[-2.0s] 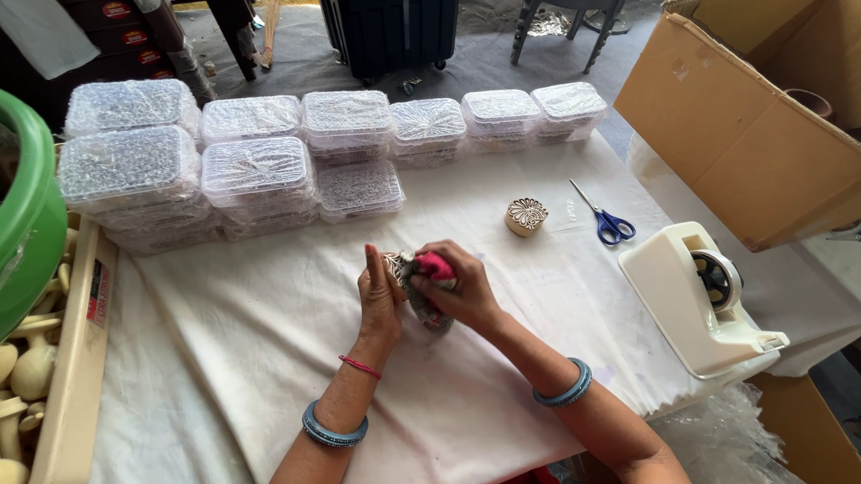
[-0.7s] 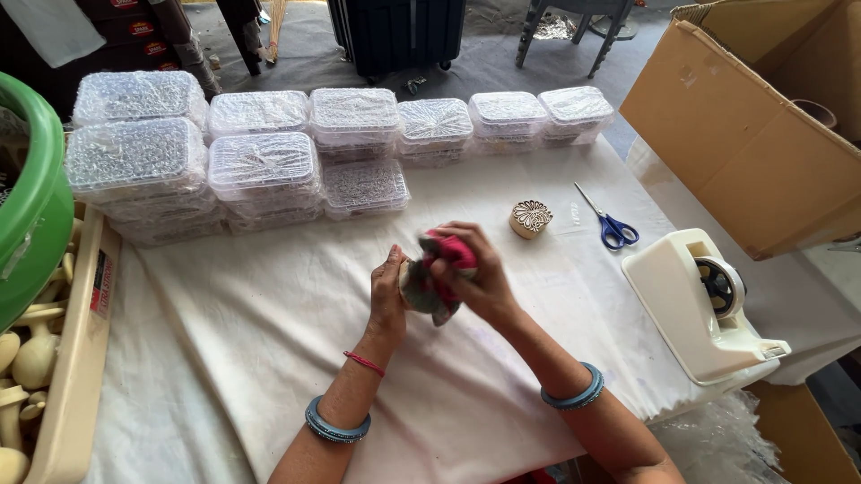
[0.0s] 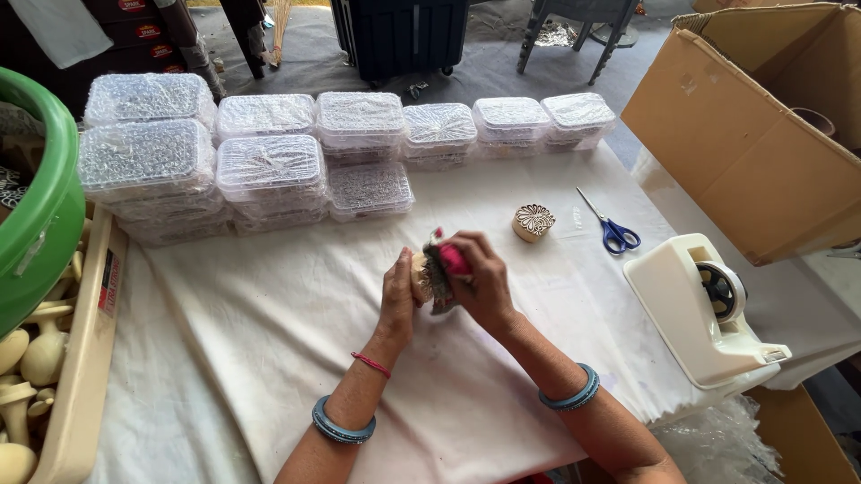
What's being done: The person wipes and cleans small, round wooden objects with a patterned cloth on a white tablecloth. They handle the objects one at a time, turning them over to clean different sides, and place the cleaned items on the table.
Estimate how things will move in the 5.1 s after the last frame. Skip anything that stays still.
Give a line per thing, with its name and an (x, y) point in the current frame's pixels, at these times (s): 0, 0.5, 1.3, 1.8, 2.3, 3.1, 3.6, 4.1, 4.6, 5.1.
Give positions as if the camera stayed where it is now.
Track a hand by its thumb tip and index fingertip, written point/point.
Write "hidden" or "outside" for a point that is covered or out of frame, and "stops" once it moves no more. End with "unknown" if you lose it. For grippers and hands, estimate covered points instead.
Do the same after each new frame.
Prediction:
leaf-shaped carved wooden block: (421, 277) (415, 269) (404, 265) (400, 263) (398, 265) (388, 265) stops
red and green patterned cloth: (445, 272) (437, 282) (448, 290) (464, 252) (453, 258) (393, 273) (388, 272) (388, 267) (403, 258) (422, 277)
left hand: (400, 248)/(420, 271) (393, 252)/(417, 264) (380, 247)/(402, 251) (381, 242)/(403, 253) (378, 242)/(402, 255) (372, 250)/(394, 252) (364, 250)/(389, 249) (370, 247)/(393, 250) (369, 247)/(394, 245) (363, 251)/(384, 252)
right hand: (452, 265)/(451, 236) (441, 286)/(435, 259) (453, 307)/(436, 276) (467, 246)/(471, 225) (446, 292)/(454, 224) (392, 292)/(390, 270) (398, 270)/(389, 246) (399, 265)/(388, 237) (414, 257)/(402, 228) (417, 298)/(407, 265)

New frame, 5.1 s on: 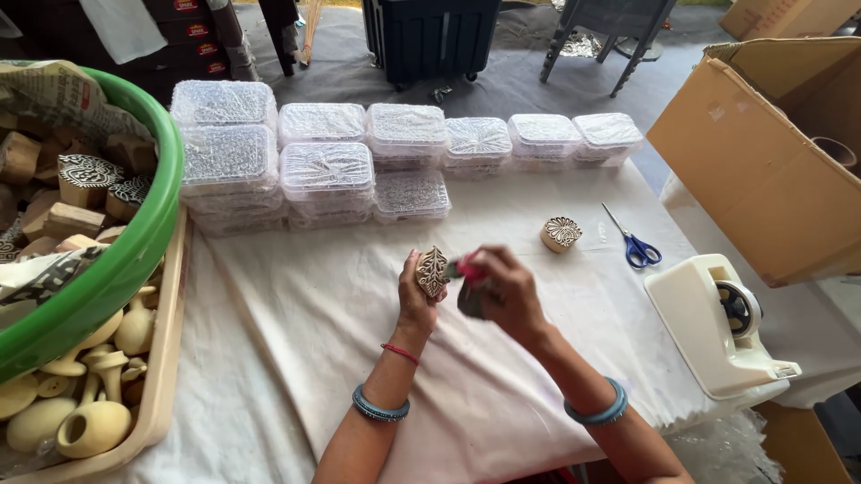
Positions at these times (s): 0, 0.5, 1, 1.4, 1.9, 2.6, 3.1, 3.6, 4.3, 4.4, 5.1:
leaf-shaped carved wooden block: (432, 273) (421, 271) (429, 269) (441, 268) (438, 266) (443, 265) (457, 272) (449, 262) (471, 283) (471, 277) (452, 272)
red and green patterned cloth: (471, 282) (435, 330) (434, 303) (483, 288) (462, 303) (465, 301) (492, 281) (477, 290) (511, 264) (509, 267) (493, 284)
left hand: (408, 254)/(428, 256) (402, 253)/(423, 259) (406, 253)/(425, 256) (413, 250)/(441, 250) (423, 252)/(439, 264) (437, 256)/(445, 258) (456, 258)/(464, 261) (438, 252)/(451, 254) (479, 284)/(472, 270) (479, 285)/(466, 265) (440, 258)/(452, 252)
right hand: (465, 301)/(458, 271) (439, 337)/(430, 310) (445, 313)/(431, 292) (472, 284)/(474, 264) (456, 322)/(455, 291) (462, 314)/(456, 288) (485, 282)/(484, 258) (469, 298)/(468, 269) (501, 257)/(505, 243) (498, 259)/(501, 245) (481, 290)/(478, 268)

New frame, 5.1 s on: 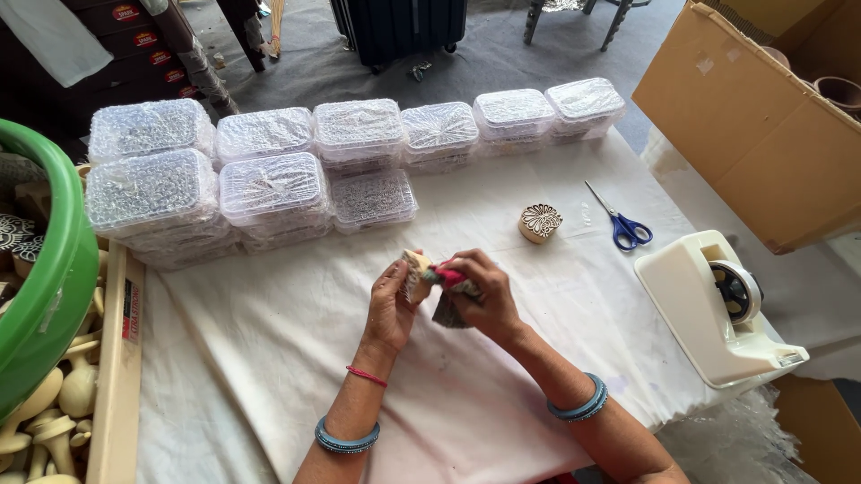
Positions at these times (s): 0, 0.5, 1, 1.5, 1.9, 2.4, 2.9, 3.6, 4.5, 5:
leaf-shaped carved wooden block: (417, 276) (421, 285) (420, 284) (408, 274) (410, 280) (410, 281) (420, 282) (436, 285) (519, 216) (498, 231)
red and green patterned cloth: (452, 290) (452, 292) (445, 296) (427, 319) (441, 292) (438, 295) (465, 332) (537, 286) stops
left hand: (402, 262)/(416, 253) (414, 268)/(413, 248) (404, 264)/(421, 255) (380, 262)/(410, 267) (382, 261)/(419, 269) (384, 261)/(419, 270) (399, 261)/(420, 267) (419, 267)/(435, 264) (450, 291)/(448, 281) (451, 293)/(452, 289)
right hand: (446, 293)/(439, 271) (445, 287)/(441, 265) (447, 297)/(436, 273) (429, 332)/(415, 311) (443, 294)/(438, 267) (441, 298)/(433, 272) (460, 331)/(439, 314) (450, 300)/(446, 252) (517, 222)/(541, 212) (492, 244)/(514, 230)

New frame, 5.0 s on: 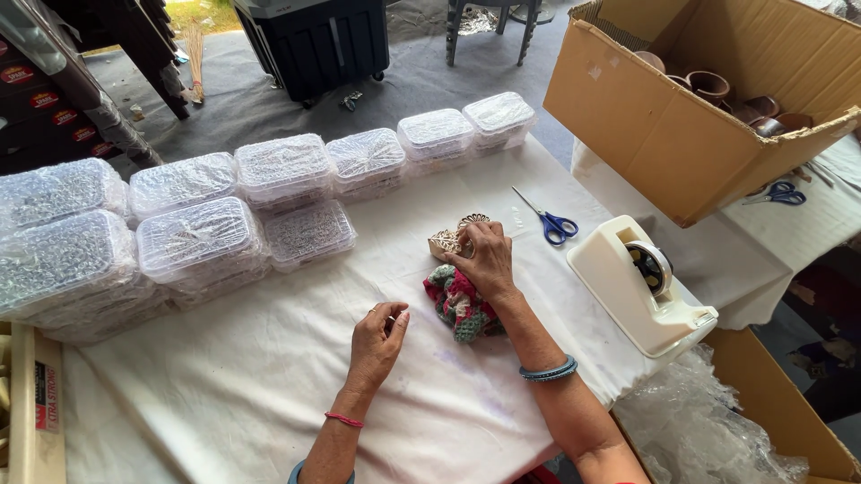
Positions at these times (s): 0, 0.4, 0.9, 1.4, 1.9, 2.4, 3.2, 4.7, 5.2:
round carved wooden block: (474, 225) (474, 225) (474, 225) (474, 225) (474, 225) (474, 225) (474, 225) (424, 254) (426, 254)
right hand: (441, 259)/(460, 242) (443, 264)/(453, 234) (465, 242)/(477, 220) (455, 256)/(456, 238) (446, 261)/(454, 233) (450, 254)/(469, 240) (450, 252)/(456, 227) (428, 260)/(432, 240) (450, 243)/(456, 225)

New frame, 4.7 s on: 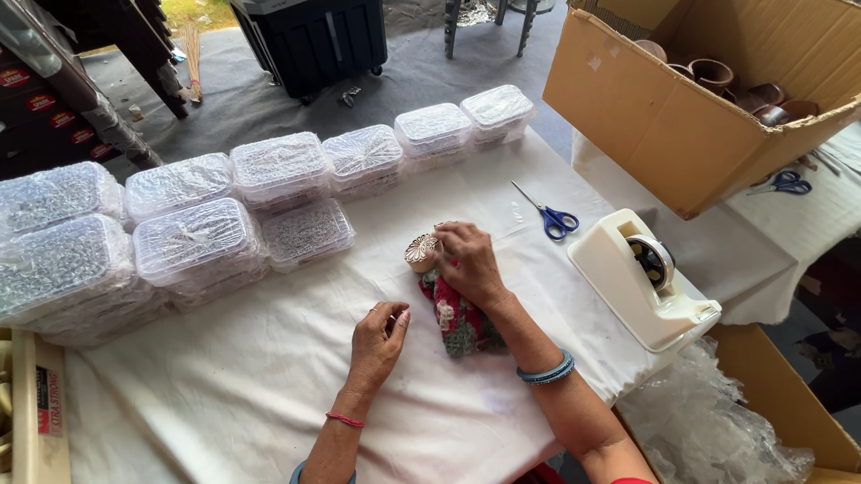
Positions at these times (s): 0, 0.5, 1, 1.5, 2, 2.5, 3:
leaf-shaped carved wooden block: (445, 246) (457, 233) (489, 221) stops
round carved wooden block: (422, 253) (425, 253) (425, 253) (422, 256) (446, 239) stops
right hand: (427, 259)/(431, 239) (449, 241)/(455, 223) (438, 249)/(449, 224) (431, 255)/(427, 239) (454, 240)/(453, 223) (437, 256)/(437, 250) (439, 248)/(443, 240)

